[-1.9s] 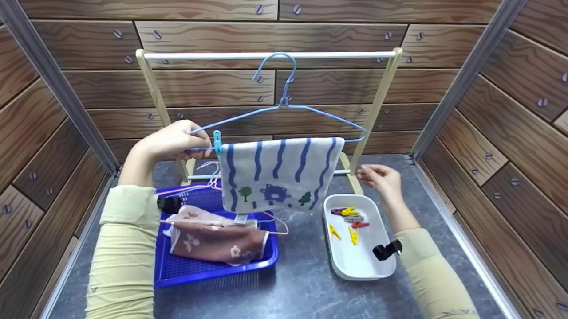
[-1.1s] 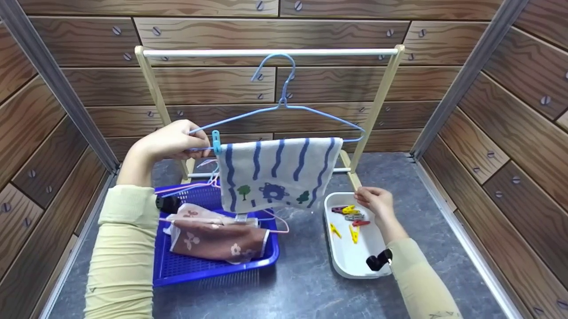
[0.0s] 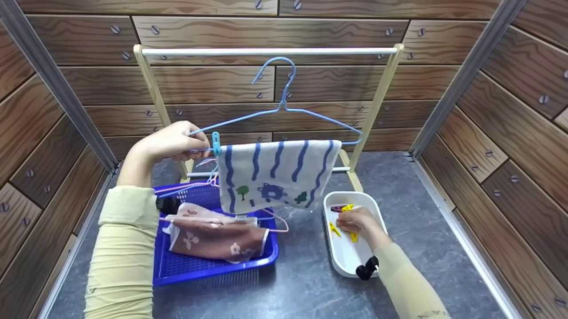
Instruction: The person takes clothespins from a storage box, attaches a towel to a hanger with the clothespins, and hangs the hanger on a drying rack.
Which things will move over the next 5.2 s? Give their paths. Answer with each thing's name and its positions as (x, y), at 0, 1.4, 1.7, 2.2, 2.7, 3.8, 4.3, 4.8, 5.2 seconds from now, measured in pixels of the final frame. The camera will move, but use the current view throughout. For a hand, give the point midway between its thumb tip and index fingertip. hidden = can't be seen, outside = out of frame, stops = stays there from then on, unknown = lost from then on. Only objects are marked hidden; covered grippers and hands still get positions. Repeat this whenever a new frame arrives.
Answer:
yellow clothespin: (335, 229) (335, 229) (334, 230) (336, 225) (338, 218) (340, 197) (343, 191) (346, 187) (345, 184)
right hand: (343, 221) (336, 231) (336, 231) (337, 225) (339, 217) (342, 195) (345, 189) (348, 186) (348, 182)

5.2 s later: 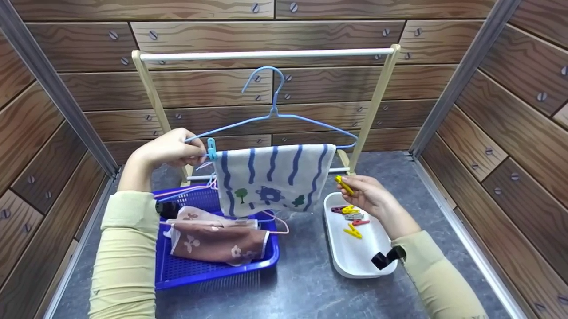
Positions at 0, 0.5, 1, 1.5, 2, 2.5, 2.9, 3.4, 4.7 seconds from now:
yellow clothespin: (344, 185) (344, 181) (345, 177) (347, 172) (350, 163) (350, 155) (351, 151) (345, 151) (342, 154)
right hand: (347, 183) (348, 179) (351, 175) (352, 170) (351, 166) (353, 160) stops

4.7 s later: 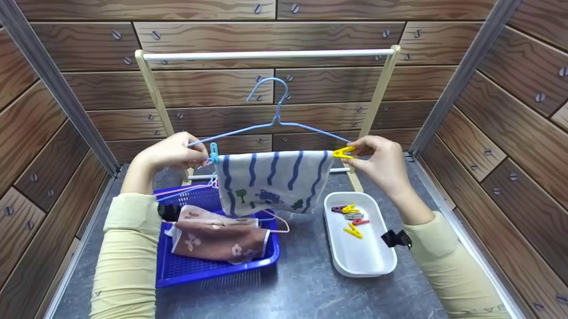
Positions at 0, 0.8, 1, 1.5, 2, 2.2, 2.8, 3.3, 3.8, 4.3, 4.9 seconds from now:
right hand: (354, 157) (352, 161) (351, 162) (349, 161) (344, 156) (345, 154) (347, 153) (348, 152) (356, 145) stops

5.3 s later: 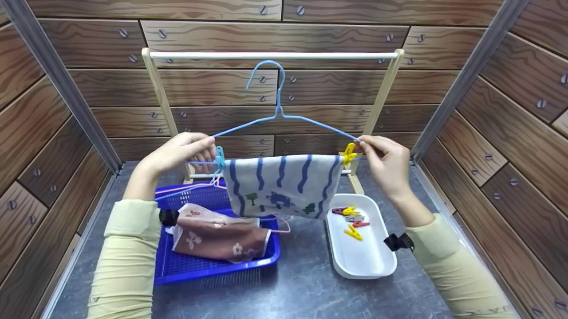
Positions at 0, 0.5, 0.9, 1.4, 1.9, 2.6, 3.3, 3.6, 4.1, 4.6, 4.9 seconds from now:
blue wire hanger: (279, 115) (287, 106) (294, 101) (304, 89) (307, 75) (303, 70) (295, 85) (291, 93) stops
white towel with blue stripes: (282, 186) (289, 185) (297, 182) (304, 176) (303, 164) (304, 153) (304, 161) (303, 171) (300, 170) (294, 169) (291, 168)
light blue clothespin: (220, 158) (229, 148) (238, 140) (246, 129) (247, 113) (248, 107) (248, 122) (248, 129) (248, 128) (245, 125) (250, 119)
yellow clothespin: (349, 154) (357, 150) (364, 145) (374, 140) (371, 127) (363, 117) (351, 127) (346, 136) (342, 141) (337, 145) (334, 146)
left hand: (224, 154) (228, 140) (236, 129) (245, 115) (249, 99) (252, 95) (253, 112) (253, 118) stops
right hand: (366, 146) (375, 141) (383, 136) (391, 129) (390, 118) (382, 108) (370, 118) (365, 126) (361, 132) (356, 138) (352, 140)

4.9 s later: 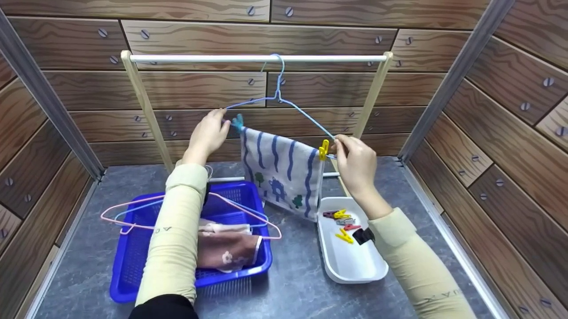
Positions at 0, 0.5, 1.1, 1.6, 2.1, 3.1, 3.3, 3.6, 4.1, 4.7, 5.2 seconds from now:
white towel with blue stripes: (281, 172) (284, 161) (272, 151) stops
light blue clothespin: (239, 122) (250, 113) (237, 103) stops
left hand: (237, 121) (231, 133) (220, 149) (206, 162) (185, 175) (145, 193) (137, 195) (130, 207) (129, 225) (140, 248) (142, 252)
right hand: (342, 144) (339, 148) (348, 154) (356, 162) (360, 170) (359, 176) (358, 177) (358, 180) (358, 184) (359, 190) (358, 197)

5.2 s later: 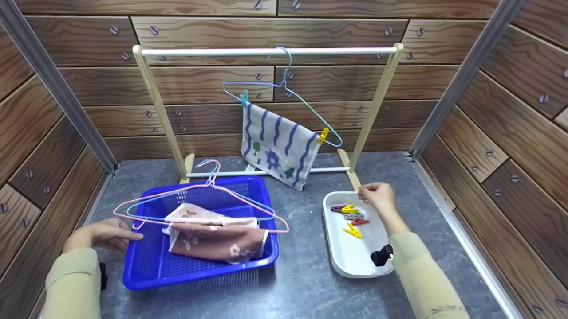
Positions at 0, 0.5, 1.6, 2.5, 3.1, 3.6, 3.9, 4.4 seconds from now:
right hand: (366, 193) (366, 199) (361, 207) (356, 212) (358, 213) (354, 216) (351, 217) (351, 220)

